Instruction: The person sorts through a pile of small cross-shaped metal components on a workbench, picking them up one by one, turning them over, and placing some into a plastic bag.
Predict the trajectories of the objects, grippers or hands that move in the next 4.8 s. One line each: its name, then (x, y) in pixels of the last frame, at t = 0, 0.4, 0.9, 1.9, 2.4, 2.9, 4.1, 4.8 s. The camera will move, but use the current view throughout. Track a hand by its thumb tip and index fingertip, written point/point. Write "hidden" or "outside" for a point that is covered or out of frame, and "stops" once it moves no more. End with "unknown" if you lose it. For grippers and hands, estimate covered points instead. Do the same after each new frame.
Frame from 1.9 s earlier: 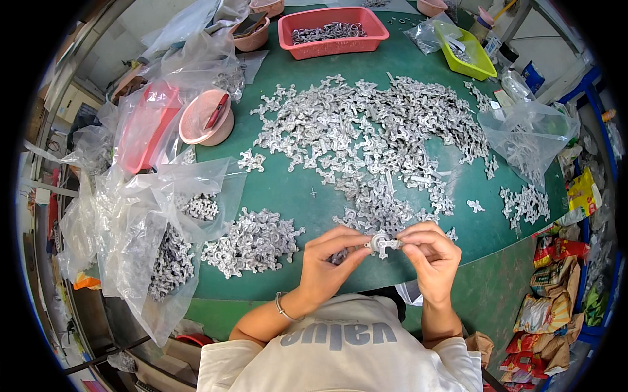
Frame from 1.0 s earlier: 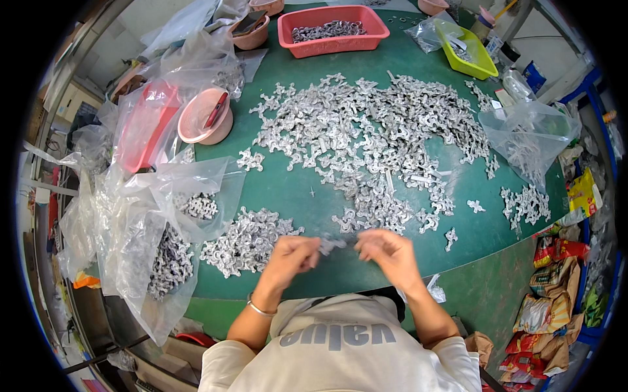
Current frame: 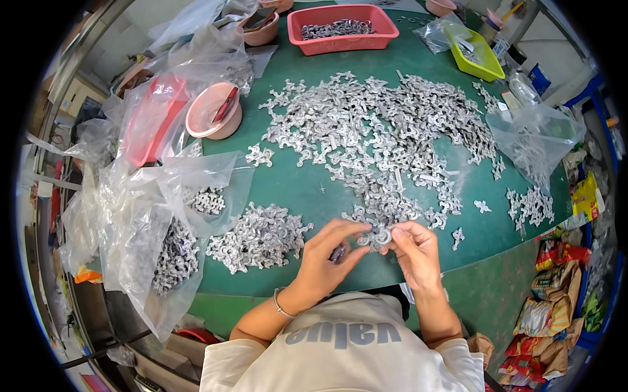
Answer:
cross-shaped metal component: hidden hidden hidden (416, 210) (395, 240) (395, 244) hidden hidden
cross-shaped metal component: hidden hidden hidden hidden hidden hidden (419, 215) (399, 239)
handful of small metal components: (338, 253) (337, 251) (341, 253) (348, 257) (353, 247) (354, 250) (358, 261) (358, 246)
left hand: (363, 250)/(364, 232) (366, 248)/(366, 246) (362, 242)/(369, 252) (361, 233)/(370, 228) (378, 248)/(380, 236) (375, 245)/(374, 254) (367, 239)/(380, 240) (382, 248)/(384, 239)
right hand: (396, 231)/(391, 228) (394, 235)/(391, 235) (397, 236)/(393, 239) (427, 214)/(427, 213) (409, 236)/(404, 239) (409, 236)/(405, 246) (424, 219)/(426, 215) (412, 239)/(410, 234)

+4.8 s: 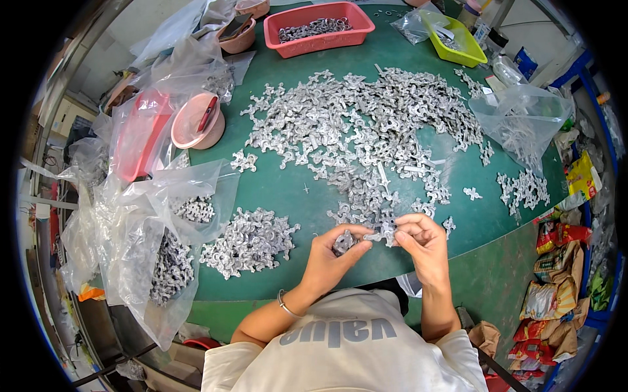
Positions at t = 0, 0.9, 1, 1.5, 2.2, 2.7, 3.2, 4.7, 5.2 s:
cross-shaped metal component: (385, 233) (358, 228) (307, 213) hidden hidden hidden hidden hidden hidden
cross-shaped metal component: hidden hidden hidden (396, 205) (371, 245) (373, 252) (377, 252) (386, 268) (393, 267)
handful of small metal components: (343, 243) (319, 243) (280, 240) (278, 251) (328, 261) (331, 266) (334, 255) (352, 276) (359, 274)
left hand: (367, 243)/(369, 234) (336, 237)/(338, 242) (298, 230)/(303, 233) (293, 239)/(297, 227) (355, 257)/(355, 246) (360, 264)/(358, 249) (357, 254)/(359, 263) (379, 292)/(372, 283) (387, 292)/(379, 281)
right hand: (397, 232)/(396, 227) (400, 219)/(398, 214) (407, 210)/(408, 202) (394, 216)/(400, 200) (380, 251)/(379, 238) (384, 254)/(386, 245) (391, 239)/(390, 245) (392, 246)/(386, 253) (397, 243)/(392, 252)

